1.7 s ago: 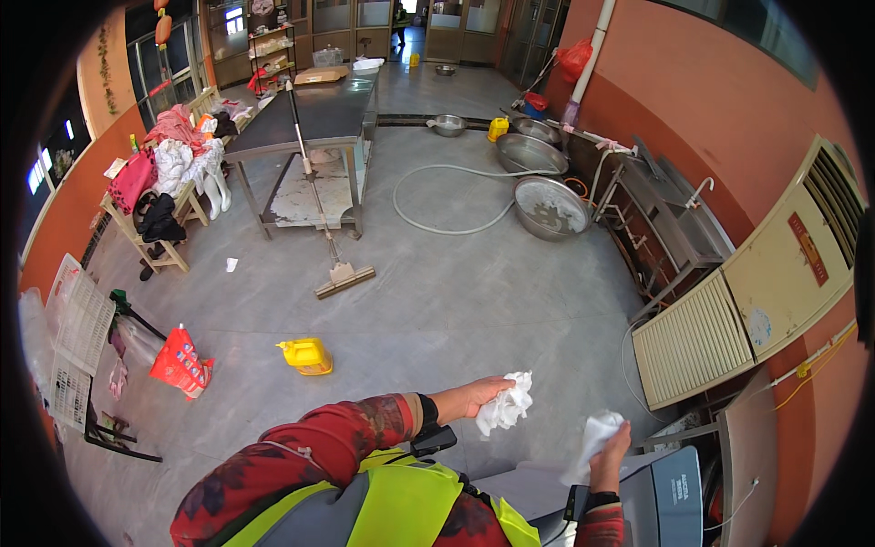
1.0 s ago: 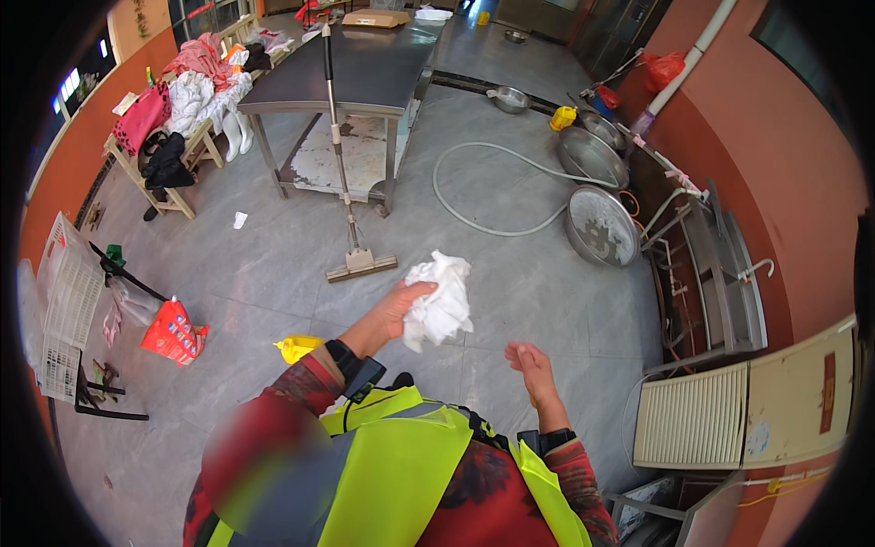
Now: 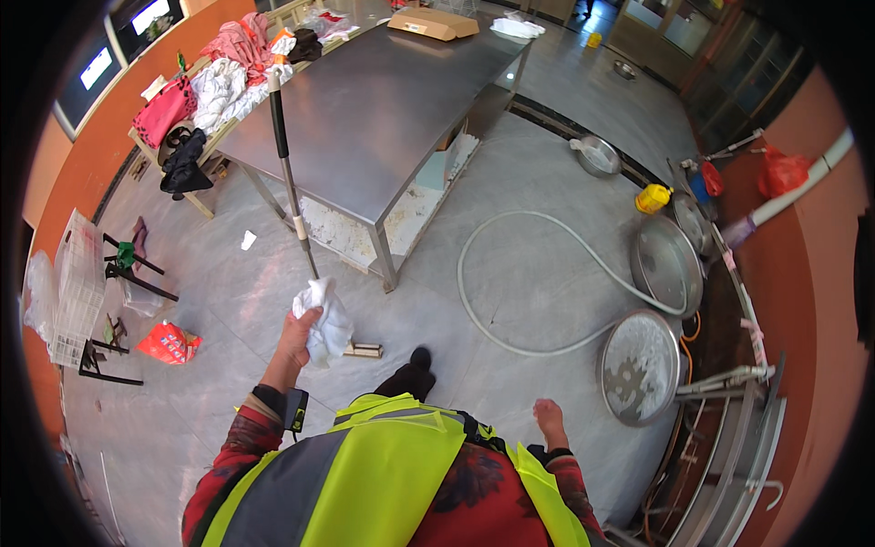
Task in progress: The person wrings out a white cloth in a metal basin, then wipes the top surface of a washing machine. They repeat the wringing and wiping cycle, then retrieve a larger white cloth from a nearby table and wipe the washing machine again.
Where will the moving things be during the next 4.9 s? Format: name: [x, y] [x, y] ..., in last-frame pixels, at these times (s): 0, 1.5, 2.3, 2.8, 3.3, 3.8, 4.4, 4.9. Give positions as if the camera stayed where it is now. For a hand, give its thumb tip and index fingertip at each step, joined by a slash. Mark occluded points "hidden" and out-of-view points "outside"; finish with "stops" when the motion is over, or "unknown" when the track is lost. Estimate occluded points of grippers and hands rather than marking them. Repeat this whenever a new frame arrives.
small white cloth: [324, 320] [358, 176] [358, 176] [358, 176] [358, 176] [358, 176] [358, 176] hidden
large white cloth: [513, 26] [513, 26] [509, 30] [528, 24] [585, 70] [576, 117] [548, 176] [451, 385]
left hand: [319, 310]/[321, 296] [450, 126]/[451, 125] [529, 115]/[512, 107] [586, 127]/[576, 126] [577, 110]/[568, 109] [616, 169]/[608, 173] [593, 206]/[589, 223] [539, 386]/[535, 395]
right hand: [536, 406]/[531, 409] [547, 108]/[543, 108] [516, 49]/[508, 41] [514, 17]/[508, 22] [565, 56]/[572, 69] [508, 129]/[508, 135] [438, 218]/[436, 225] [295, 399]/[289, 408]

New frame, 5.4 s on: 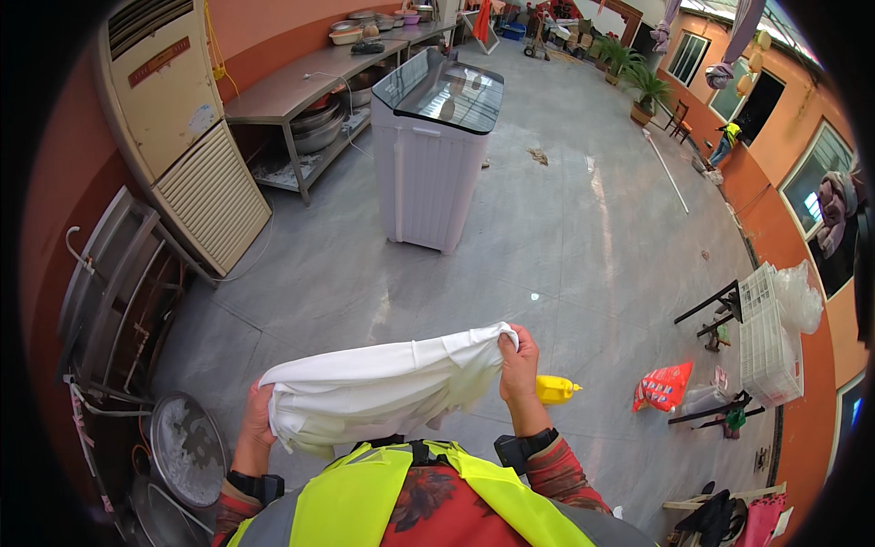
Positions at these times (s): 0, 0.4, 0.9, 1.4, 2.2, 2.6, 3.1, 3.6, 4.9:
large white cloth: [387, 387] [426, 170] [448, 45] [442, 104] [454, 96] [448, 102] [450, 105] [450, 96] [455, 100]
left hand: [278, 378]/[290, 370] [348, 140]/[355, 138] [375, 14]/[379, 11] [434, 118]/[431, 107] [411, 123]/[407, 108] [417, 133]/[414, 113] [419, 119]/[415, 106] [415, 119]/[418, 106] [478, 108]/[468, 100]
right hand: [501, 332]/[499, 325] [525, 165]/[523, 161] [508, 43]/[504, 41] [500, 132]/[506, 136] [477, 98]/[478, 94] [455, 129]/[466, 117] [472, 116]/[478, 106] [451, 127]/[447, 111] [477, 100]/[473, 88]

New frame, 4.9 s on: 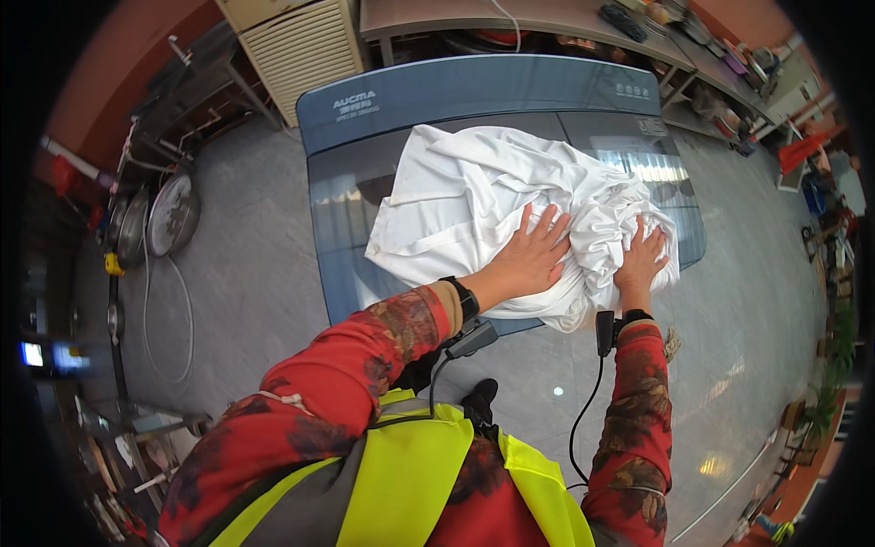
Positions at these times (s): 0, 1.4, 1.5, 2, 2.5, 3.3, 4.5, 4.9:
large white cloth: [526, 212] [403, 171] [406, 155] [542, 132] [561, 133] [581, 205] [440, 229] [468, 222]
left hand: [557, 267]/[566, 233] [382, 169]/[347, 131] [396, 151]/[369, 109] [556, 119]/[554, 82] [590, 134]/[588, 103] [606, 280]/[606, 241] [450, 219]/[424, 186] [502, 203]/[489, 165]
right hand: [615, 242]/[637, 216] [411, 175]/[405, 139] [420, 161]/[416, 123] [569, 122]/[588, 84] [599, 126]/[608, 100] [611, 263]/[623, 224] [476, 214]/[476, 176] [515, 193]/[536, 150]

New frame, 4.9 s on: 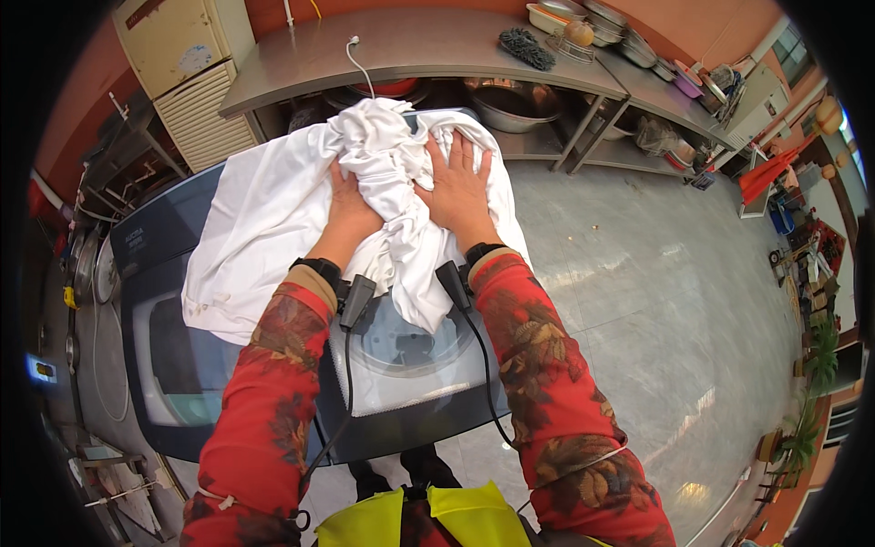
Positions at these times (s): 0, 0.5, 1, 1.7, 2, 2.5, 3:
large white cloth: [362, 219] [360, 223] [338, 326] [239, 310] [311, 211] [390, 174] [376, 229]
left hand: [400, 199]/[388, 161] [449, 271]/[450, 228] [351, 404]/[354, 359] [228, 314]/[198, 283] [296, 221]/[294, 188] [432, 168]/[429, 134] [391, 285]/[393, 248]
right hand: [412, 185]/[431, 135] [466, 261]/[492, 216] [361, 392]/[370, 343] [250, 321]/[240, 275] [356, 186]/[354, 136] [433, 154]/[451, 103] [471, 262]/[495, 218]

